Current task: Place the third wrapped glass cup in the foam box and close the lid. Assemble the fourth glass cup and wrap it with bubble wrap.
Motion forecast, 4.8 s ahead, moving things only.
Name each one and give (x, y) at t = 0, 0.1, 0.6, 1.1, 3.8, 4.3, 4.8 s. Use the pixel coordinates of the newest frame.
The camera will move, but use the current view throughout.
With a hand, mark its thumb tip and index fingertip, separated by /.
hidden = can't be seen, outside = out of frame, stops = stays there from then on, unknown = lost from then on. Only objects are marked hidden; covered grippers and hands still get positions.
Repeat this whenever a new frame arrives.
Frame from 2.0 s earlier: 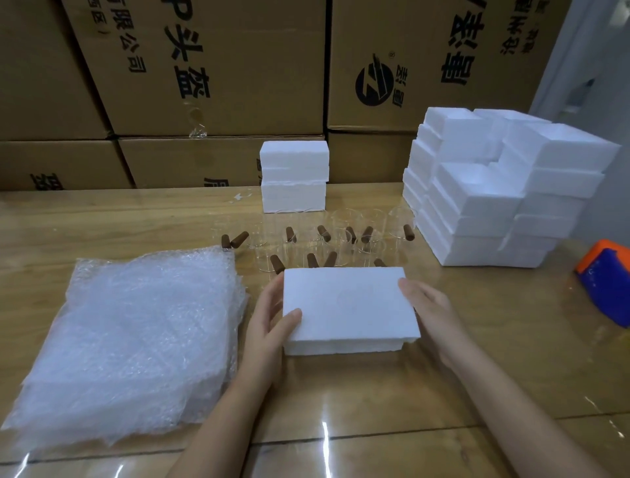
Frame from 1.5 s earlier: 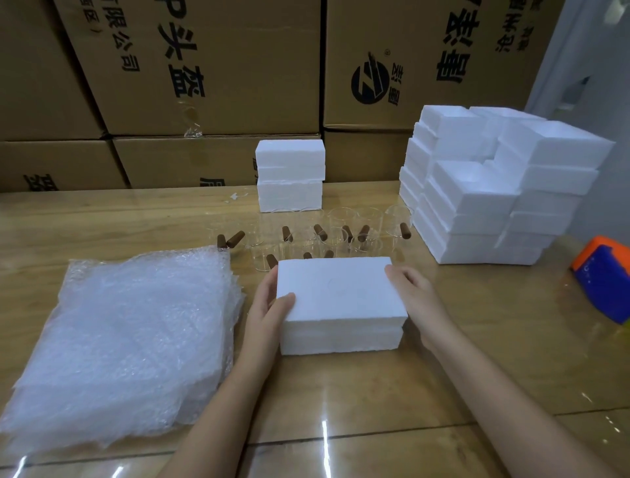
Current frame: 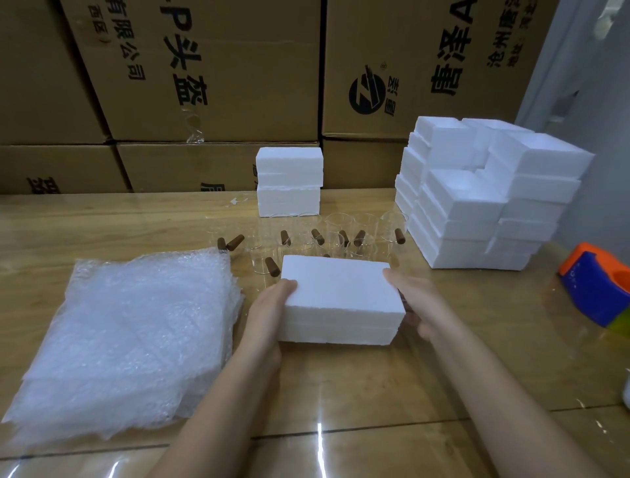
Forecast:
white foam box lid: (341, 289) (342, 283) (342, 266) (345, 243) (289, 124) stops
white foam box base: (338, 331) (339, 328) (336, 314) (349, 286) (290, 144) stops
left hand: (299, 279)/(299, 282) (300, 276)/(298, 278) (294, 255)/(294, 256) (314, 297)/(330, 239) unknown
right hand: (383, 273)/(378, 286) (384, 269)/(379, 282) (380, 263)/(369, 269) (376, 231)/(369, 242) unknown

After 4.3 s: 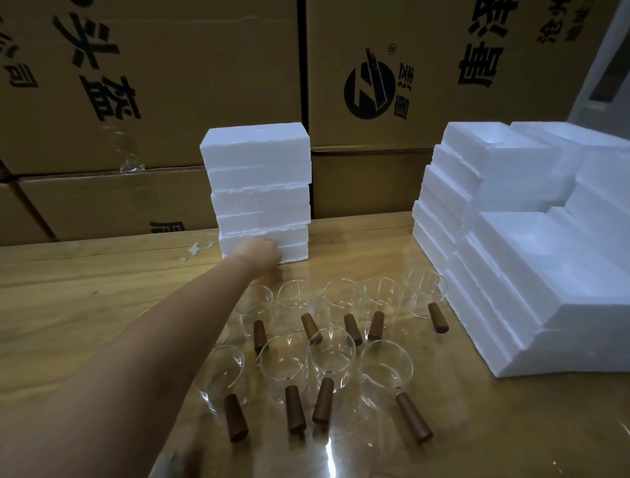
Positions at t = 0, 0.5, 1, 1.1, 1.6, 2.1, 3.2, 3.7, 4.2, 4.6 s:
glass cup with wooden handle: (390, 378) (390, 378) (390, 378) (390, 378) (386, 378) (381, 403) (329, 476) (325, 462) (318, 459) (323, 471)

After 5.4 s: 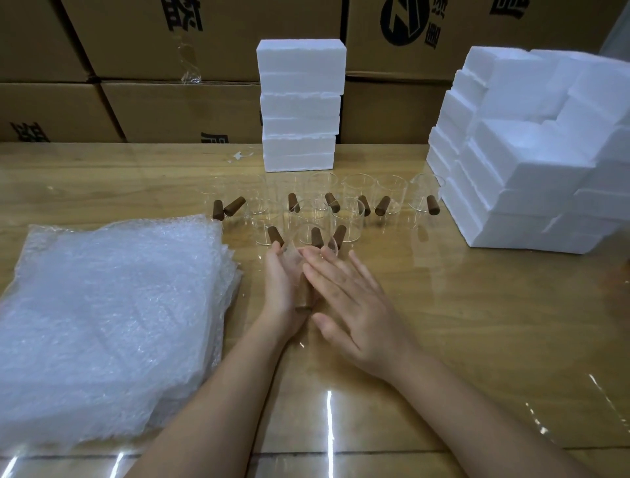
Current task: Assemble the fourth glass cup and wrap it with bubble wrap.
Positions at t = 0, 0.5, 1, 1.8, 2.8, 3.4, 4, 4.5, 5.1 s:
glass cup with wooden handle: (304, 272) (341, 284) (349, 281) (345, 283) (331, 272) (340, 267) (324, 285) (333, 278) (324, 285)
left hand: (284, 242)/(328, 257) (344, 252)/(366, 272) (363, 272)/(347, 252) (340, 253)/(357, 264) (324, 251)/(339, 264) (332, 251)/(339, 253) (325, 256)/(339, 263) (342, 259)/(338, 263) (318, 248)/(358, 277)
right hand: (313, 302)/(306, 259) (344, 272)/(343, 229) (358, 255)/(346, 247) (351, 266)/(341, 253) (343, 252)/(328, 248) (355, 255)/(344, 247) (312, 278)/(317, 260) (351, 257)/(335, 256) (324, 268)/(317, 238)

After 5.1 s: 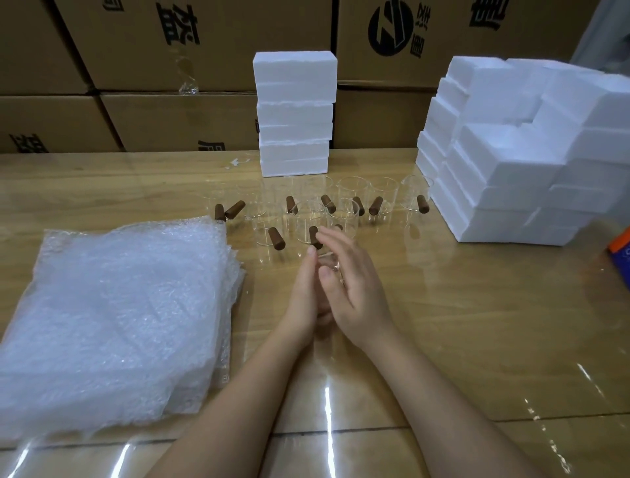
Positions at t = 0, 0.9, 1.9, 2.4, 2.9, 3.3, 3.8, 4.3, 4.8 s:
glass cup with wooden handle: (324, 278) (348, 291) (329, 271) (329, 268) (289, 276) (290, 273) (359, 248) (384, 253) (393, 245)
bubble wrap bag: (116, 320) (116, 320) (116, 320) (116, 320) (116, 320) (116, 320) (116, 320) (121, 303) (312, 268)
left hand: (318, 244)/(356, 270) (345, 262)/(350, 257) (296, 245)/(327, 243) (317, 246)/(321, 229) (250, 254)/(285, 246) (247, 253)/(286, 237) (287, 234)/(283, 230) (183, 255)/(196, 257) (324, 324)/(338, 329)
right hand: (325, 261)/(317, 234) (371, 235)/(345, 227) (356, 246)/(358, 275) (358, 255)/(351, 279) (320, 274)/(323, 298) (321, 265)/(324, 288) (389, 243)/(384, 253) (414, 249)/(424, 251) (352, 238)/(334, 252)

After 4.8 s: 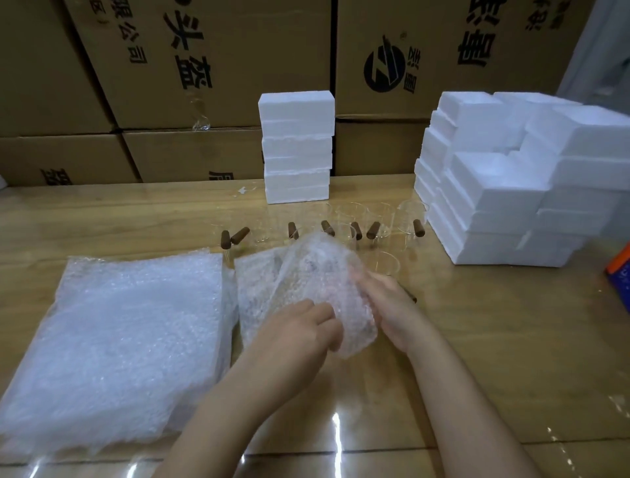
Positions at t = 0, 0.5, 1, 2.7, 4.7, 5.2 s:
glass cup with wooden handle: (384, 270) (384, 270) hidden (349, 212) hidden (300, 236)
bubble wrap bag: (307, 291) (307, 287) (311, 297) (306, 259) hidden (348, 235)
left hand: (318, 344)/(332, 349) (331, 292)/(328, 290) (312, 298)/(318, 297) (309, 220)/(311, 227) unknown
right hand: (344, 262)/(329, 275) (342, 270)/(350, 273) (360, 276)/(359, 254) (368, 216)/(383, 252) unknown

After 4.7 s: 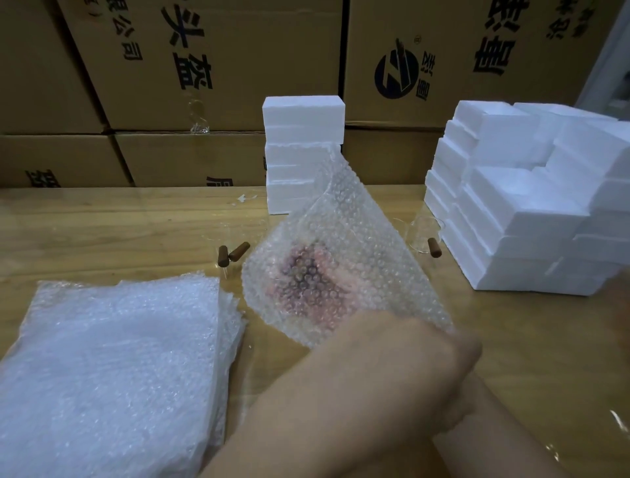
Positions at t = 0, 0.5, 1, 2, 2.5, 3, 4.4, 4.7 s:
glass cup with wooden handle: hidden (317, 275) (312, 268) (346, 272) (352, 264) (315, 240) (332, 237) (375, 228)
bubble wrap bag: hidden (379, 280) (365, 261) (378, 317) (360, 289) (312, 252) (332, 237) (378, 226)

